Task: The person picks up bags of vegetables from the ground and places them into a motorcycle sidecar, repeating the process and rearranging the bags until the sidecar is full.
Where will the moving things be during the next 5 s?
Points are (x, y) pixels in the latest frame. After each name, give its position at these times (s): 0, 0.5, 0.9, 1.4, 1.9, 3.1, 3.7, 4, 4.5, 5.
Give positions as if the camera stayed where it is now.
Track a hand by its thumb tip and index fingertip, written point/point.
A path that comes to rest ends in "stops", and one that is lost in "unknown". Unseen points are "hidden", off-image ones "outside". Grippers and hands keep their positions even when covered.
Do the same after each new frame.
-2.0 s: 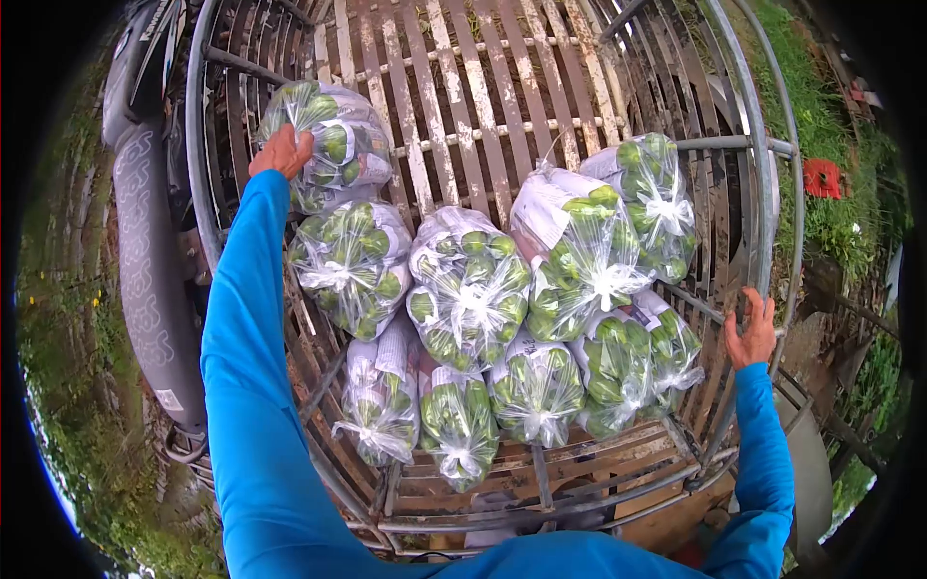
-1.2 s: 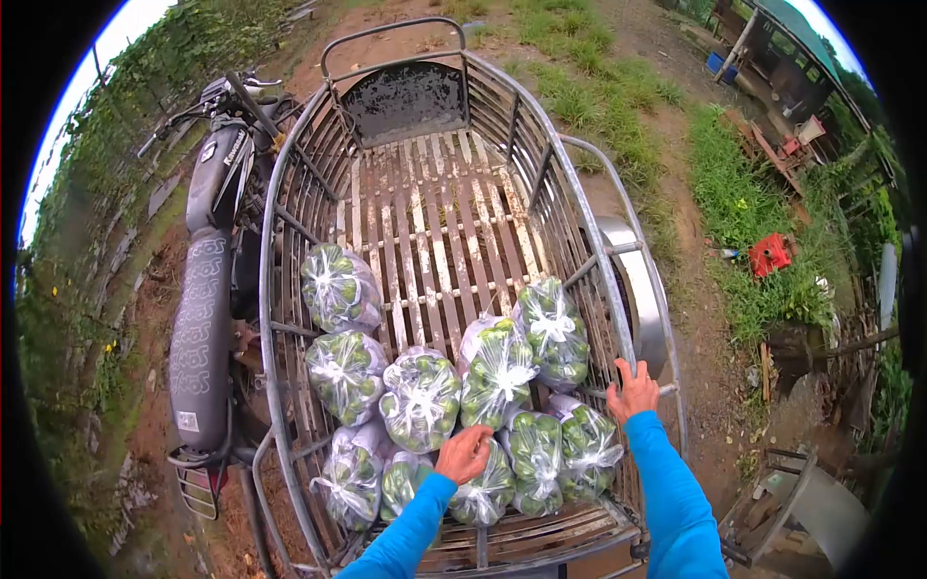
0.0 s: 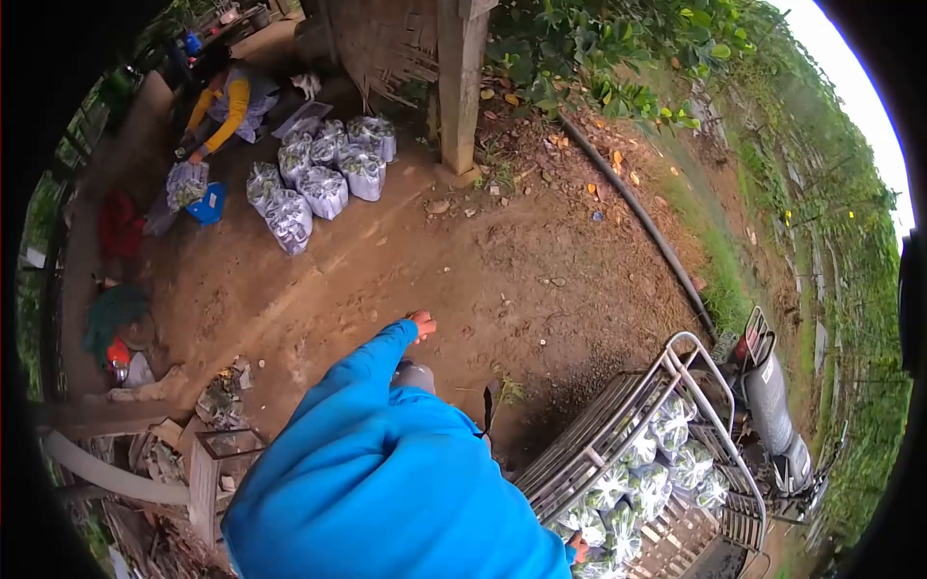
newspaper-lined plastic bag of vegetables: (288, 220) (288, 220) (288, 220) (288, 220) (288, 220) (290, 221) (289, 228) (292, 237) (348, 256) (474, 301)
newspaper-lined plastic bag of vegetables: (323, 191) (323, 191) (323, 191) (323, 191) (323, 191) (322, 192) (382, 245) (432, 323) (442, 447) (544, 571)
left hand: (435, 322)/(427, 327) (328, 302)/(326, 308) (309, 268)/(306, 275) (288, 236)/(289, 242) (284, 201)/(281, 197) (293, 210)/(288, 206) (284, 222)/(281, 222) (289, 218)/(286, 222) (352, 240)/(338, 240) (485, 291)/(468, 284)
right hand: (577, 527)/(581, 536) (510, 395)/(522, 406) (474, 291)/(482, 302) (386, 161)/(392, 164) (329, 192)/(334, 188) (317, 196)/(325, 191) (363, 253)/(377, 255) (400, 333)/(416, 342) (445, 464)/(433, 466) outside

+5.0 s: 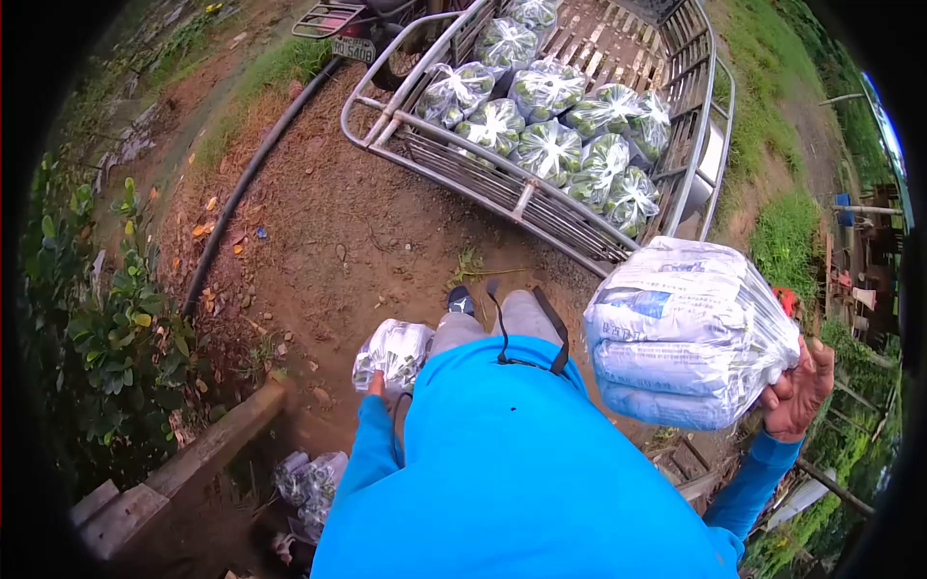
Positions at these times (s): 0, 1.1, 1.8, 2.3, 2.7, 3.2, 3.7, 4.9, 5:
newspaper-lined plastic bag of vegetables: (394, 358) (409, 294) (393, 270) (390, 256) (365, 179) (500, 2) (632, 15) (636, 74) (632, 73)
newspaper-lined plastic bag of vegetables: (687, 333) (603, 22) (567, 41) (577, 48) stops
left hand: (380, 367)/(380, 377) (409, 297)/(410, 318) (388, 264)/(381, 284) (348, 245)/(357, 254) (307, 151)/(310, 170) outside outside (645, 79)/(642, 71) (639, 74)/(636, 66)
right hand: (819, 342)/(794, 323) outside/(621, 6) (560, 48)/(568, 47) (626, 82)/(632, 73) (694, 131)/(702, 118) (693, 143)/(698, 135) stops

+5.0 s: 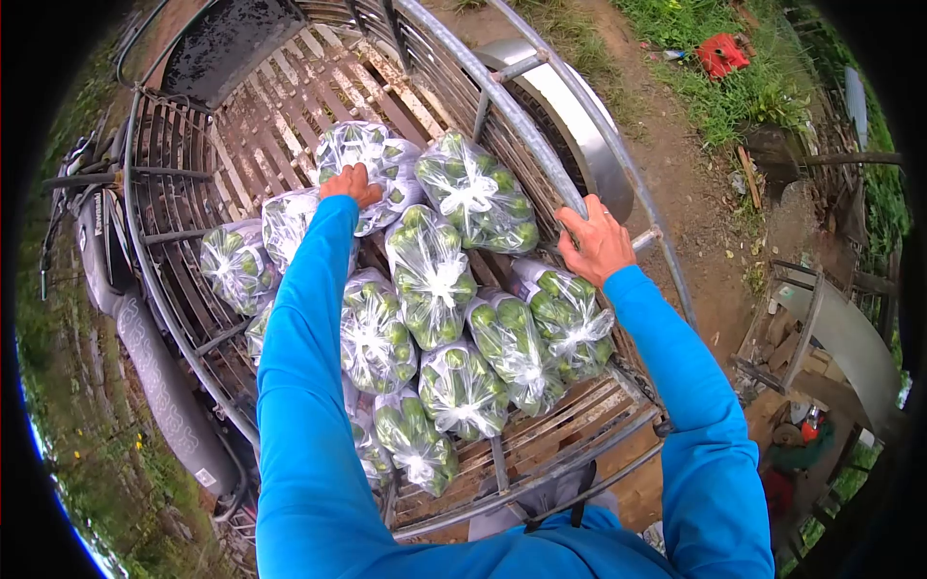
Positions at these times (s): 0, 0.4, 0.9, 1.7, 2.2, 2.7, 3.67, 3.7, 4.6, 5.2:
newspaper-lined plastic bag of vegetables: (368, 171) (346, 189) (369, 159) (368, 166) stops
left hand: (376, 183)/(359, 173) (341, 206)/(326, 202) (381, 172)/(370, 161) (389, 233)/(380, 217) (501, 529)/(500, 521) outside/(574, 577) (690, 518)/(690, 513) (690, 518)/(691, 513) (683, 564)/(682, 560) (663, 558)/(665, 555)
right hand: (572, 235)/(567, 219) (570, 232)/(566, 217) (565, 232)/(560, 215) (570, 235)/(565, 217) (581, 264)/(583, 241) (595, 335)/(594, 301) (611, 484)/(597, 473) (611, 496)/(598, 485) outside (595, 568)/(591, 565)

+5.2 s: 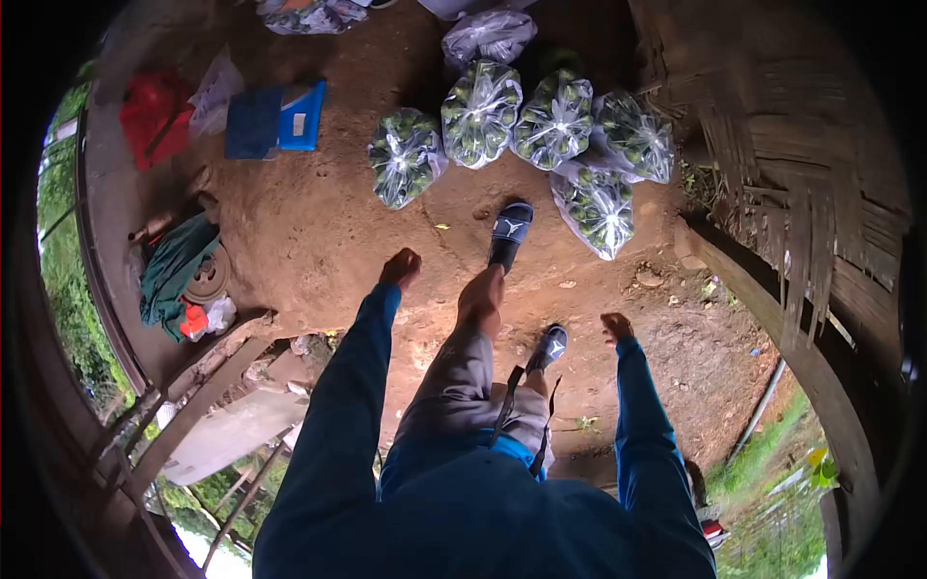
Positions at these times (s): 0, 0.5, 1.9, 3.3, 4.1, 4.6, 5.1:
plastic bag of green vegetables: (407, 155) (405, 152) (414, 249) (585, 502) outside outside outside
plastic bag of green vegetables: (594, 207) (594, 205) (570, 303) (433, 487) (402, 494) (421, 531) (448, 538)
left hand: (416, 253)/(412, 257) (407, 171)/(402, 144) (400, 273)/(390, 272) (582, 522)/(584, 514) outside outside outside
right hand: (599, 312)/(602, 314) (595, 216)/(611, 203) (559, 346)/(565, 349) (425, 502)/(425, 500) (401, 504)/(401, 504) (419, 540)/(418, 539) (444, 545)/(442, 545)

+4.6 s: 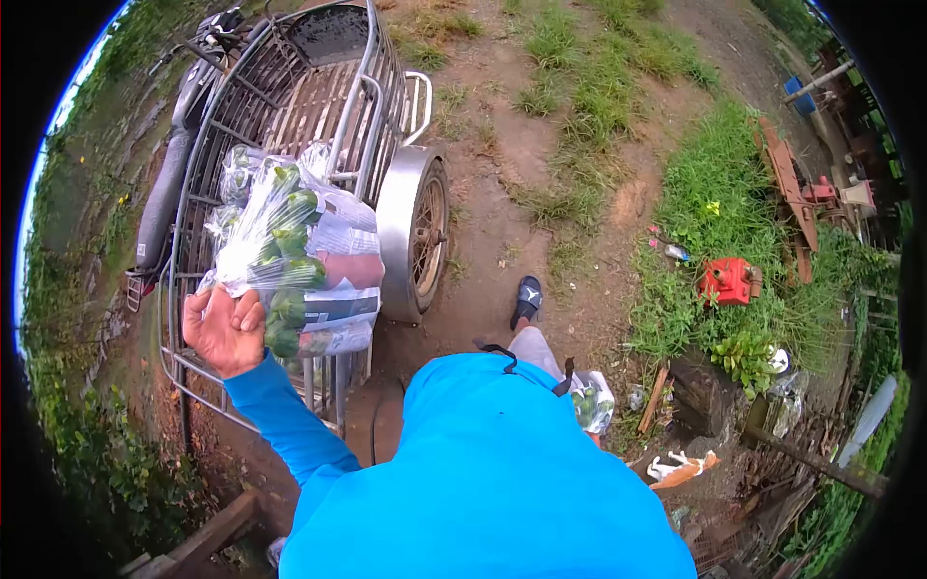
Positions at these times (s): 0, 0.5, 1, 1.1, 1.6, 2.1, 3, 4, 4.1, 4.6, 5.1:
plastic bag of green vegetables: (297, 261) (277, 139) (273, 53) (280, 49) (329, 53) (355, 79) (346, 121) stops
plastic bag of green vegetables: (589, 401) (605, 245) (553, 105) (538, 92) (494, 45) (484, 27) outside (286, 21) (286, 32) (296, 102) (304, 126)
left hand: (203, 292)/(224, 267) (194, 135)/(215, 121) (230, 54)/(242, 50) (239, 48)/(248, 47) (300, 52)/(303, 58) (349, 66)/(351, 81) (350, 110)/(350, 125) (329, 96)/(332, 98) (324, 100)/(328, 102) stops
right hand: (578, 431)/(579, 433) (615, 266)/(616, 271) (577, 124)/(580, 127) (563, 111)/(567, 113) (515, 49)/(520, 49) (506, 18)/(512, 21) outside outside (266, 11)/(269, 11) (292, 99)/(296, 97) (308, 124)/(304, 128)

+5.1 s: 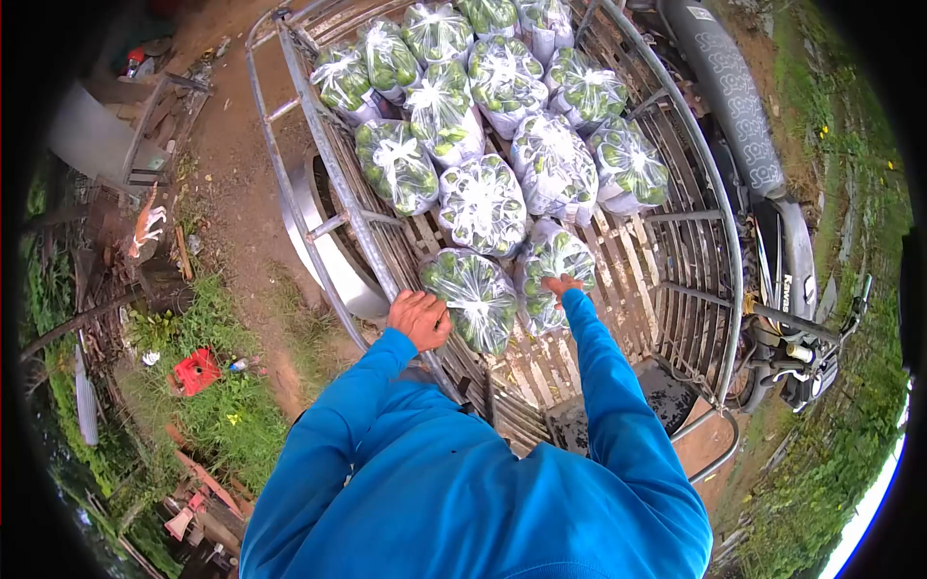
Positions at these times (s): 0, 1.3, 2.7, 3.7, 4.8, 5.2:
left hand: (444, 311)/(436, 311) (441, 320)/(427, 322) (438, 283)/(440, 274) (321, 81)/(323, 51) (297, 110)/(301, 91) (298, 103)/(305, 80)
right hand: (542, 277)/(562, 270) (531, 431)/(536, 434) (540, 432)/(540, 436) stops

